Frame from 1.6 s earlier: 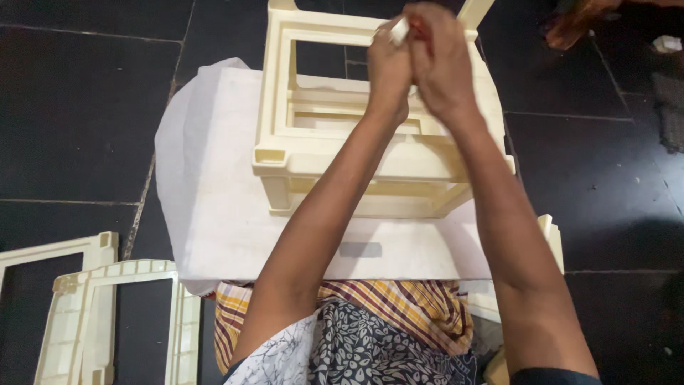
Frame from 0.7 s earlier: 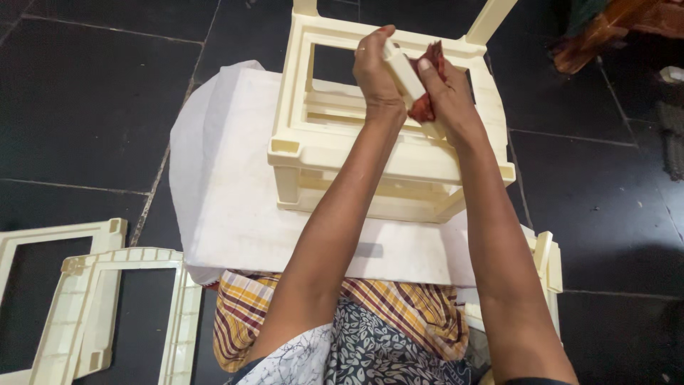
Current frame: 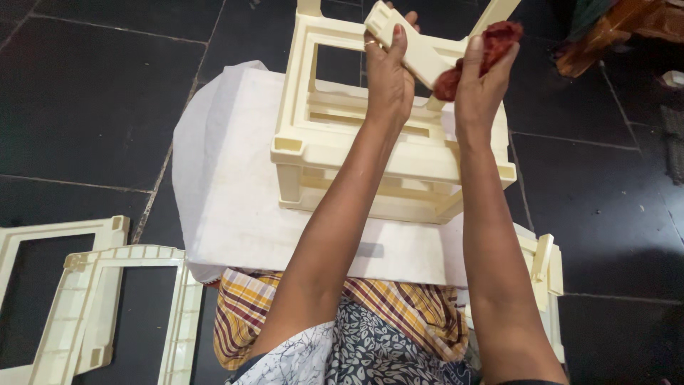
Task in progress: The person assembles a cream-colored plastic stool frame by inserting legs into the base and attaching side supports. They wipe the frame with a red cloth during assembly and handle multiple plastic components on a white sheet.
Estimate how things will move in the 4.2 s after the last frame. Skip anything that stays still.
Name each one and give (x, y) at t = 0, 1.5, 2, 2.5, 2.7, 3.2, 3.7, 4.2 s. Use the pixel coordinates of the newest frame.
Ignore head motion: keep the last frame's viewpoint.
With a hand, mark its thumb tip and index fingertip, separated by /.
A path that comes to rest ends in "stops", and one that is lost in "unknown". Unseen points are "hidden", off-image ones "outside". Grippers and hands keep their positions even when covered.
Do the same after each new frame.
red cloth: (481, 56) (438, 41) (437, 43) (428, 42) (434, 43) (437, 41) (437, 45) (429, 42)
cream plastic leg: (411, 49) (421, 56) (431, 62) (424, 60) (424, 62) stops
left hand: (399, 27)/(389, 10) (418, 37)/(435, 36) (442, 50)/(452, 58) (428, 41)/(439, 53) (425, 38)/(438, 51) (433, 37)/(446, 69) (434, 37)/(447, 65) (421, 33)/(447, 43)
right hand: (475, 41)/(487, 33) (445, 53)/(451, 43) (454, 55)/(449, 42) (445, 61)/(437, 37) (450, 61)/(448, 39) (449, 61)/(440, 45) (442, 56)/(441, 38) (439, 56)/(436, 35)

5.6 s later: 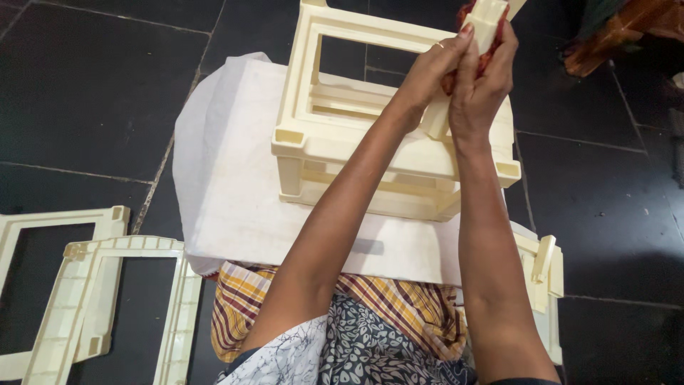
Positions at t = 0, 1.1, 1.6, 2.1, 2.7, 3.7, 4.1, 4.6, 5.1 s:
red cloth: (481, 48) (434, 30) (451, 31) (411, 44) (422, 33) (468, 40) (415, 50) (464, 38) (440, 44)
cream plastic leg: (460, 66) (434, 65) (435, 65) (410, 57) (429, 65) (417, 69) (416, 73) (438, 74) (418, 64)
left hand: (463, 33)/(471, 64) (432, 39)/(446, 34) (439, 42)/(430, 31) (405, 40)/(398, 26) (428, 40)/(421, 25) (421, 47)/(395, 24) (402, 37)/(409, 29) (436, 40)/(448, 44) (405, 17)/(418, 23)
right hand: (473, 41)/(491, 19) (440, 50)/(446, 23) (447, 49)/(455, 17) (421, 69)/(416, 38) (433, 52)/(432, 23) (464, 38)/(463, 38) (422, 71)/(421, 39) (465, 46)/(464, 24) (429, 64)/(427, 66)

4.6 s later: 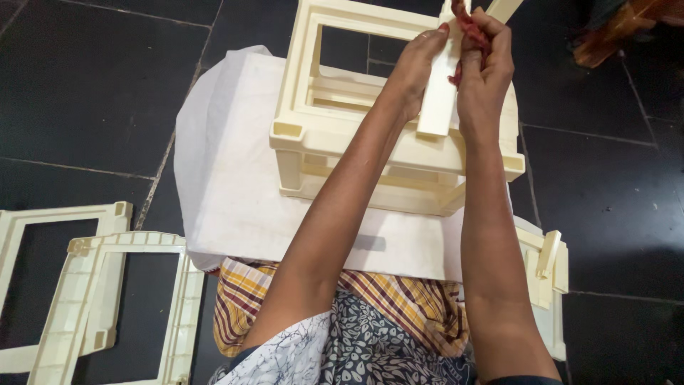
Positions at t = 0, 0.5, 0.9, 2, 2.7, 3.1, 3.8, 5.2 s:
red cloth: (470, 32) (446, 38) (446, 31) (427, 41) (430, 51) (439, 52) (437, 47) (444, 46)
cream plastic leg: (442, 70) (423, 59) (429, 65) (419, 60) (426, 64) (433, 69) (430, 61) (427, 54)
left hand: (441, 34)/(453, 38) (410, 10)/(423, 16) (418, 17)/(441, 30) (410, 21)/(416, 19) (425, 32)/(415, 16) (424, 36)/(434, 24) (414, 30)/(420, 19) (406, 14)/(426, 23)
right hand: (471, 40)/(471, 18) (434, 59)/(432, 61) (441, 46)/(451, 22) (436, 64)/(431, 26) (432, 63)/(429, 29) (446, 61)/(445, 24) (443, 60)/(446, 21) (440, 50)/(437, 41)

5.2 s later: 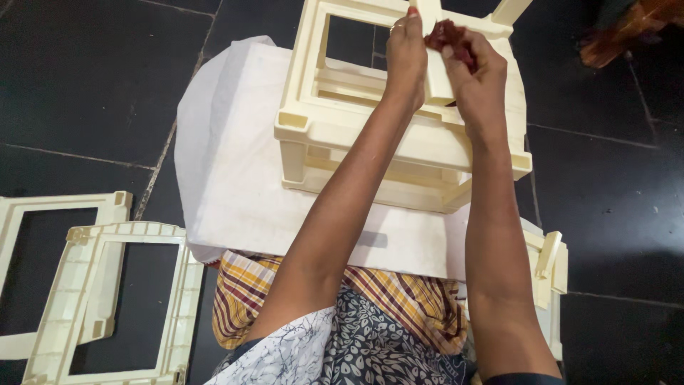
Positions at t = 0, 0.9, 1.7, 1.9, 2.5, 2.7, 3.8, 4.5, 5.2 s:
red cloth: (451, 43) (467, 28) (435, 39) (456, 34) (447, 38) (471, 30) (483, 31) (504, 41) (442, 24)
cream plastic leg: (434, 51) (452, 69) (437, 66) (446, 68) (439, 61) (451, 72) (455, 65) (443, 53) (443, 71)
left hand: (413, 10)/(434, 19) (447, 39)/(452, 45) (443, 28)/(451, 22) (461, 42)/(471, 45) (432, 21)/(451, 26) (458, 35)/(476, 33) (473, 28)/(473, 39) (425, 15)/(444, 18) (443, 34)/(457, 31)
right hand: (448, 47)/(444, 38) (475, 41)/(480, 7) (447, 56)/(444, 22) (464, 50)/(462, 13) (448, 51)/(454, 15) (473, 43)/(490, 6) (478, 45)/(495, 5) (497, 33)/(504, 27) (458, 33)/(456, 4)

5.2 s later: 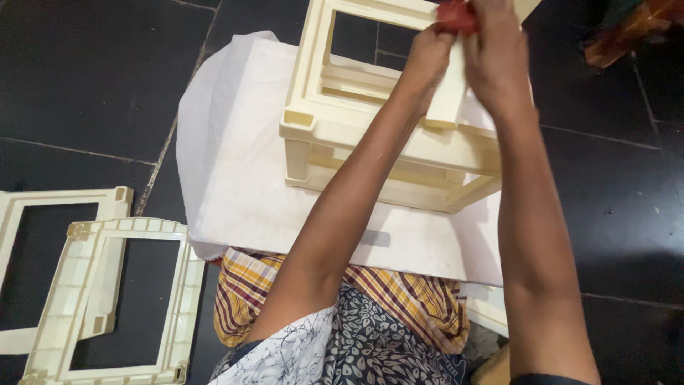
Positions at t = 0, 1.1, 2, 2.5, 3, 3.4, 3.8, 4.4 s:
red cloth: (455, 17) (664, 113) (659, 126) (654, 130) (647, 139) (631, 138) (642, 137) (615, 147)
cream plastic leg: (453, 66) (614, 66) (627, 126) (623, 133) (614, 137) (608, 131) (618, 128) (596, 135)
left hand: (454, 28)/(469, 25) (529, 70)/(516, 49) (519, 148)/(533, 133) (517, 153)/(531, 137) (518, 150)/(527, 136) (531, 177)/(533, 156) (526, 172)/(526, 157) (516, 177)/(535, 158)
right hand: (472, 27)/outside (663, 83)/outside (626, 138)/(652, 102) (619, 146)/(638, 117) (608, 153)/(621, 119) (600, 146)/(613, 105) (608, 142)/(631, 104) (590, 150)/(609, 103)

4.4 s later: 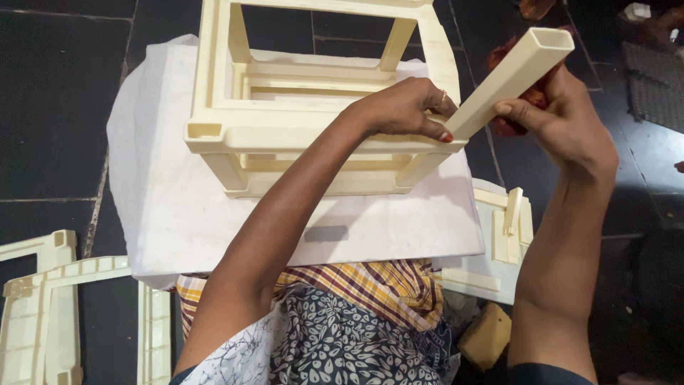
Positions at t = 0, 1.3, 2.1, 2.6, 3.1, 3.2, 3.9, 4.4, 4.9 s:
red cloth: (522, 94) hidden (538, 235) (393, 11) outside (309, 19) (317, 61) (313, 55) outside
cream plastic leg: (504, 86) (491, 76) stops
cream plastic leg: hidden hidden (491, 214) (346, 82) (326, 41) (320, 35) (332, 35) stops
left hand: (445, 143)/(460, 120) (439, 131)/(455, 104) (425, 54)/(430, 56) (360, 45)/(380, 47) (324, 6)/outside outside/(329, 1) (317, 4)/(339, 20) (305, 0)/(329, 2) outside
right hand: (500, 102)/(508, 52) (455, 228)/(462, 232) (531, 233)/(519, 208) (395, 17)/(391, 0) outside (327, 54)/(322, 17) (329, 79)/(324, 40) (325, 74)/(313, 58) outside

